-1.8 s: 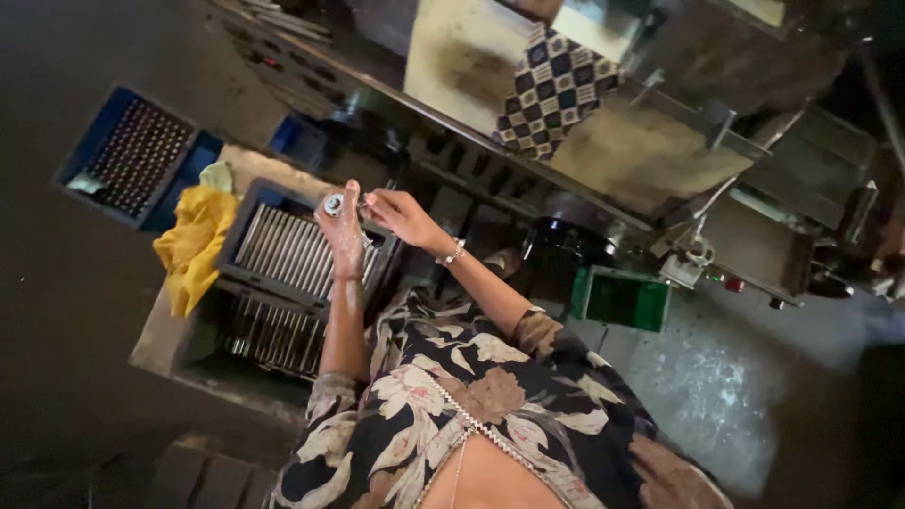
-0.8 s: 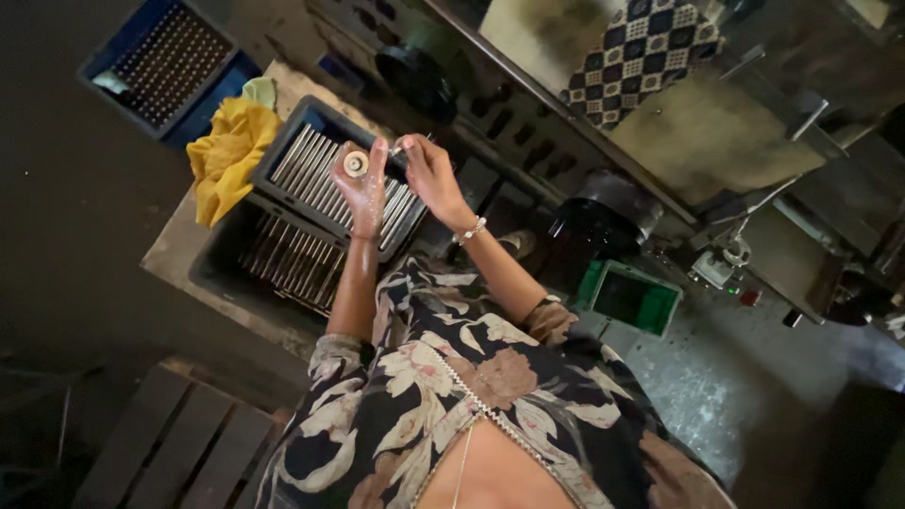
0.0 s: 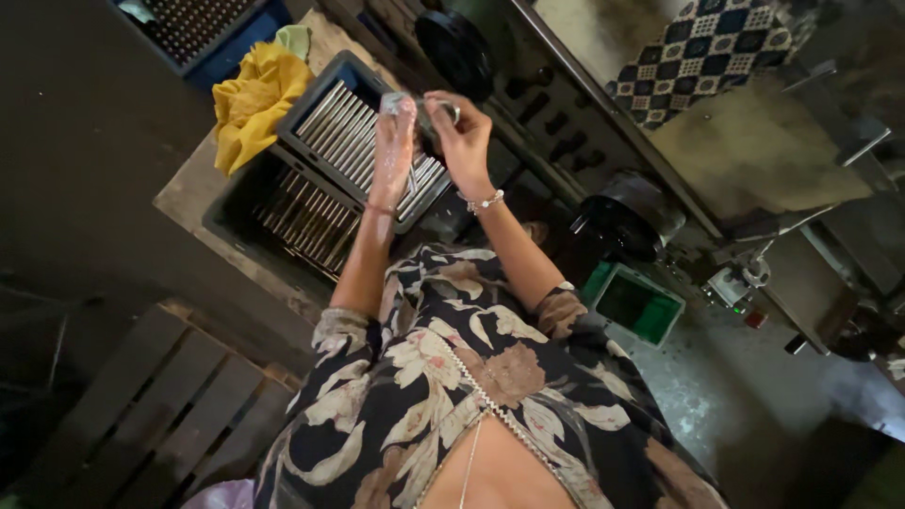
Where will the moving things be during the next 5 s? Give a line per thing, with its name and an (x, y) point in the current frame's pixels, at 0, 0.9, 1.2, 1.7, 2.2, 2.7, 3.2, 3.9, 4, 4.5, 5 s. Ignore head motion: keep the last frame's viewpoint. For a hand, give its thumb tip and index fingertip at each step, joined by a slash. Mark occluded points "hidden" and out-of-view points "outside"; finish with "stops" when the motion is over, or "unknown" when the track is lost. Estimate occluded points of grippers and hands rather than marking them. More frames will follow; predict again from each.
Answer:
ring-shaped metal drive clamp: (396, 103) (585, 187) (576, 187) (563, 179) (524, 135) (518, 189) (542, 157) (578, 177) (576, 171) (573, 176) (548, 182)
steel shaft: hidden hidden hidden (398, 199) (507, 155) (513, 194) (500, 200) (566, 187) (556, 186) (553, 198) (536, 192)
small metal key wrench: (447, 109) (606, 210) (602, 209) (590, 198) (558, 156) (540, 187) (568, 190) (603, 211) (598, 217) (604, 218) (571, 228)
left hand: (414, 97)/(419, 109) (353, 244)/(340, 261) (366, 257)/(347, 270) (380, 208)/(373, 220) (514, 153)/(511, 127) (528, 210)/(530, 175) (560, 171)/(552, 171) (603, 198)/(594, 184) (597, 195)/(590, 188) (593, 193)/(583, 191) (564, 195)/(559, 195)
right hand: (435, 99)/(431, 92) (607, 208)/(604, 203) (599, 208)/(596, 202) (585, 199)/(583, 193) (554, 161)/(552, 148) (555, 177)/(541, 197) (560, 199)/(581, 205) (595, 214)/(604, 213) (585, 231)/(587, 230) (598, 240)/(614, 248) (564, 242)/(576, 252)

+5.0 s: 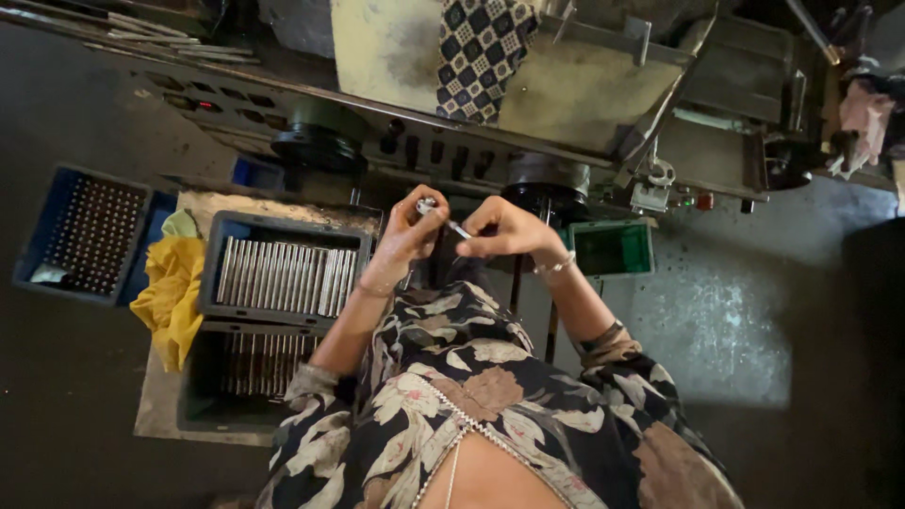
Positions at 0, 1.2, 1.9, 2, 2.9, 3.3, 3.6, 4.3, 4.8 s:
ring-shaped metal drive clamp: (426, 206) hidden hidden hidden hidden hidden hidden outside outside
steel shaft: (421, 219) (570, 1) outside outside outside outside outside outside outside
left hand: (444, 209)/(442, 211) outside outside outside outside outside outside outside outside
right hand: (460, 247)/(479, 248) outside outside/(869, 41) outside/(869, 41) (897, 3)/(881, 36) (896, 7)/(880, 39) (890, 12)/(874, 46) (898, 8)/(881, 39) outside/(890, 36)

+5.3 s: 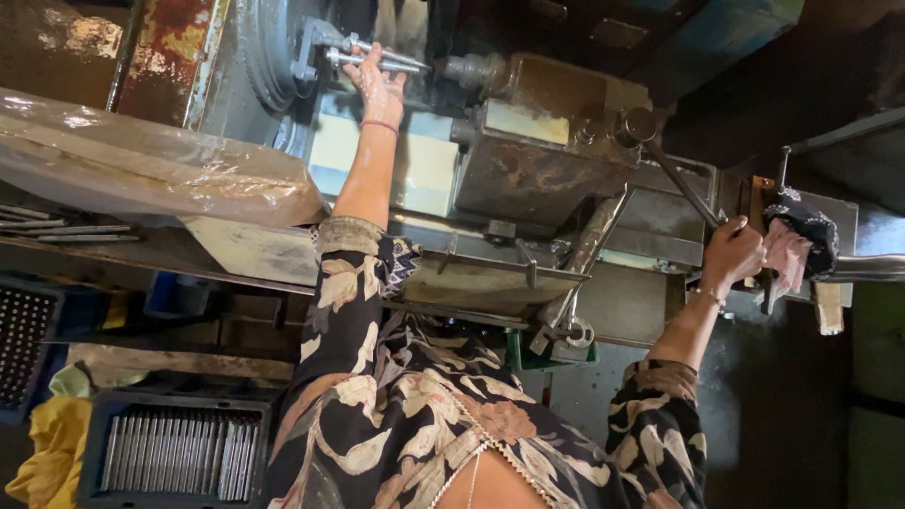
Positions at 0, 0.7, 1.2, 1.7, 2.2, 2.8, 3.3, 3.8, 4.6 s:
ring-shaped metal drive clamp: (335, 57) (341, 61) (357, 152) (220, 367) (155, 451) (147, 466) (130, 502) (115, 461) (340, 448)
steel shaft: (378, 64) (378, 77) (359, 163) (218, 374) (154, 457) (144, 474) outside (162, 467) hidden
small metal key wrench: hidden hidden hidden hidden (192, 448) (176, 474) (160, 480) (188, 453) (376, 450)
long metal lever: (683, 185) (677, 210) stops
left hand: (379, 43)/(354, 41) (376, 24)/(364, 33) (384, 165)/(375, 178) (242, 360)/(221, 364) (168, 432)/(163, 431) (157, 454)/(148, 454) (137, 471)/(147, 490) (169, 463)/(174, 457) outside
right hand: (745, 209)/(736, 229) (696, 300)/(702, 299) (586, 342)/(574, 339) (433, 340)/(428, 337) (189, 436)/(194, 445) (178, 462)/(171, 464) (160, 483)/(154, 476) (163, 460)/(160, 450) (370, 452)/(367, 441)

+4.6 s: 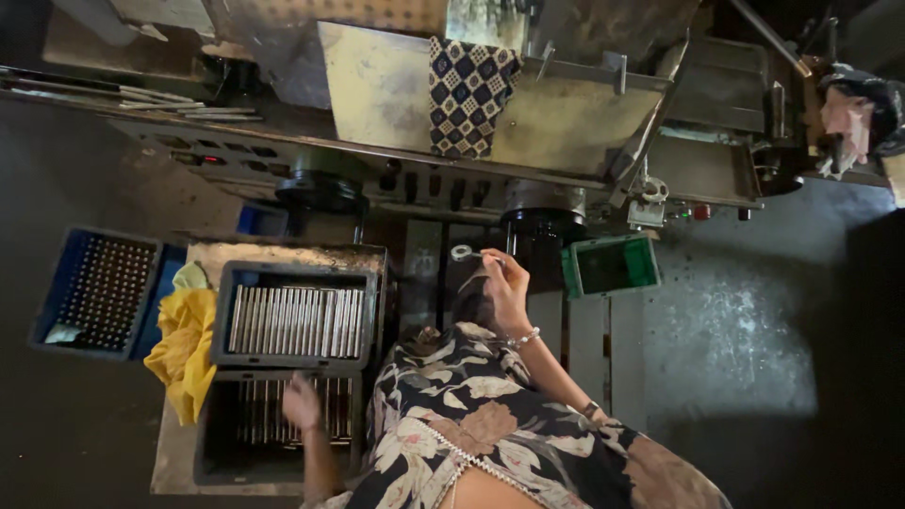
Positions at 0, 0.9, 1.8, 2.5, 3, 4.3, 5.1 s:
ring-shaped metal drive clamp: (461, 253) (465, 264) (428, 257) (383, 246) (368, 239) (400, 246) (368, 237)
steel shaft: hidden hidden (289, 325) (376, 261) (364, 272) (398, 263) (369, 287)
small metal key wrench: (492, 259) (493, 271) (458, 259) (426, 242) (414, 240) (445, 266) (443, 241)
left hand: (303, 357)/(309, 373) (349, 409)/(342, 425) (300, 342)/(318, 346) (401, 254)/(384, 234) (394, 238)/(387, 238) (430, 244)/(419, 244) (379, 233)/(376, 236)
right hand: (487, 258)/(482, 254) (489, 270)/(485, 265) (452, 260)/(449, 253) (428, 241)/(415, 243) (418, 243)/(421, 248) (444, 291)/(455, 298) (434, 251)/(459, 249)

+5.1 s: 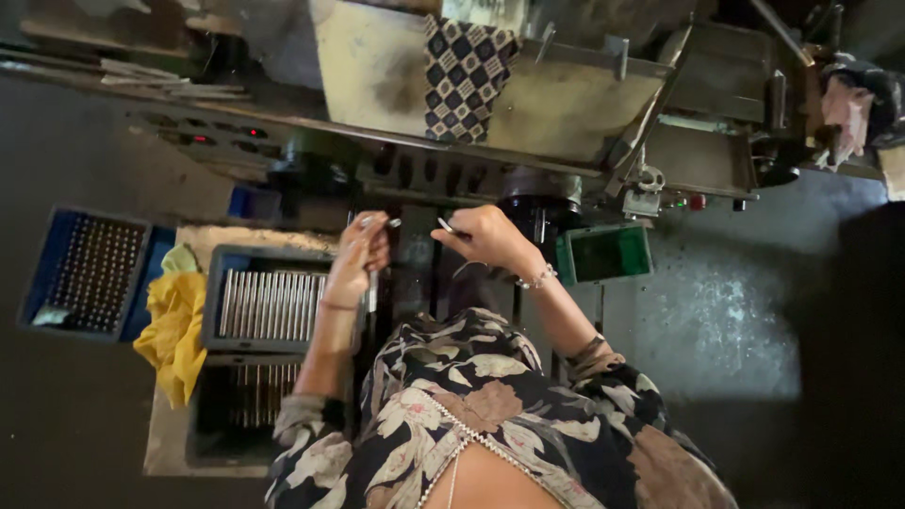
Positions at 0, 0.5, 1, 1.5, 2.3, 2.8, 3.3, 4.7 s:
ring-shaped metal drive clamp: (372, 222) (416, 131) hidden hidden hidden hidden outside outside
steel shaft: (372, 271) (448, 115) outside outside outside outside outside outside
small metal key wrench: (447, 226) (627, 125) hidden hidden (827, 45) (832, 45) (824, 45) (828, 52)
long metal lever: (781, 28) (781, 28) (774, 11) (775, 12) (781, 12) (782, 9) (787, 1) outside
left hand: (383, 218)/(380, 221) (438, 143)/(420, 126) outside outside outside outside outside outside
right hand: (438, 236)/(463, 235) (615, 120)/(616, 123) (823, 16)/(826, 41) (832, 28)/(817, 60) (840, 37)/(826, 62) (832, 45)/(817, 75) (843, 34)/(828, 61) (860, 70)/(844, 70)

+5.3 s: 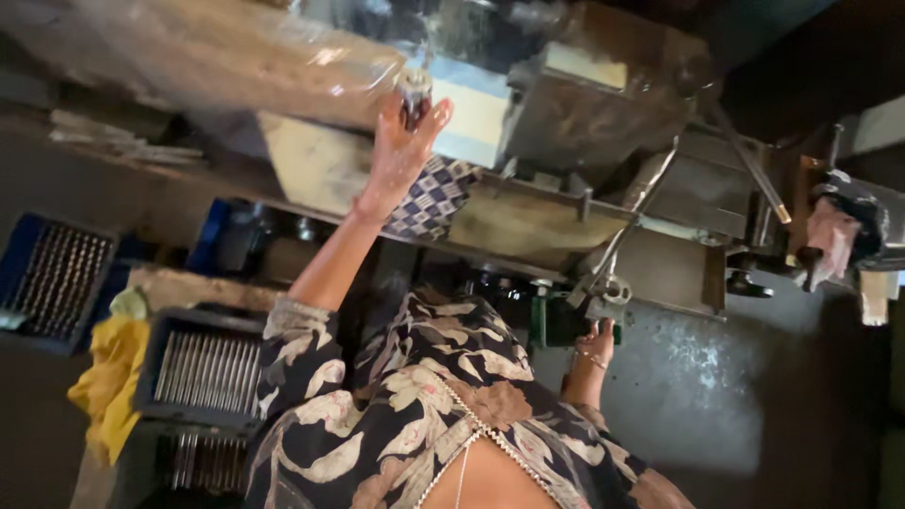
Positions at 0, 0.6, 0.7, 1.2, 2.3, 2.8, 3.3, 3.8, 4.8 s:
ring-shaped metal drive clamp: (414, 82) (211, 330) (202, 342) (197, 368) (182, 315) (390, 321) (390, 336) (392, 337) (319, 335)
steel shaft: (413, 102) (210, 335) (201, 346) (196, 373) (228, 334) (272, 367) (292, 344) hidden hidden
small metal key wrench: (540, 254) (313, 308) (251, 327) (240, 334) (239, 310) (427, 326) (425, 342) (424, 341) (357, 336)
left hand: (442, 105)/(425, 114) (232, 310)/(228, 327) (221, 319)/(224, 338) (205, 343)/(205, 367) (236, 324)/(244, 329) (283, 361)/(284, 355) (310, 338)/(309, 328) (284, 445)/(278, 455) (314, 341)/(313, 347)
right hand: (612, 307)/(596, 317) (318, 312)/(319, 317) (266, 324)/(271, 334) (237, 320)/(238, 332) (218, 313)/(217, 300) (421, 327)/(422, 318) (422, 346)/(423, 336) (422, 346)/(420, 337) (353, 341)/(352, 327)

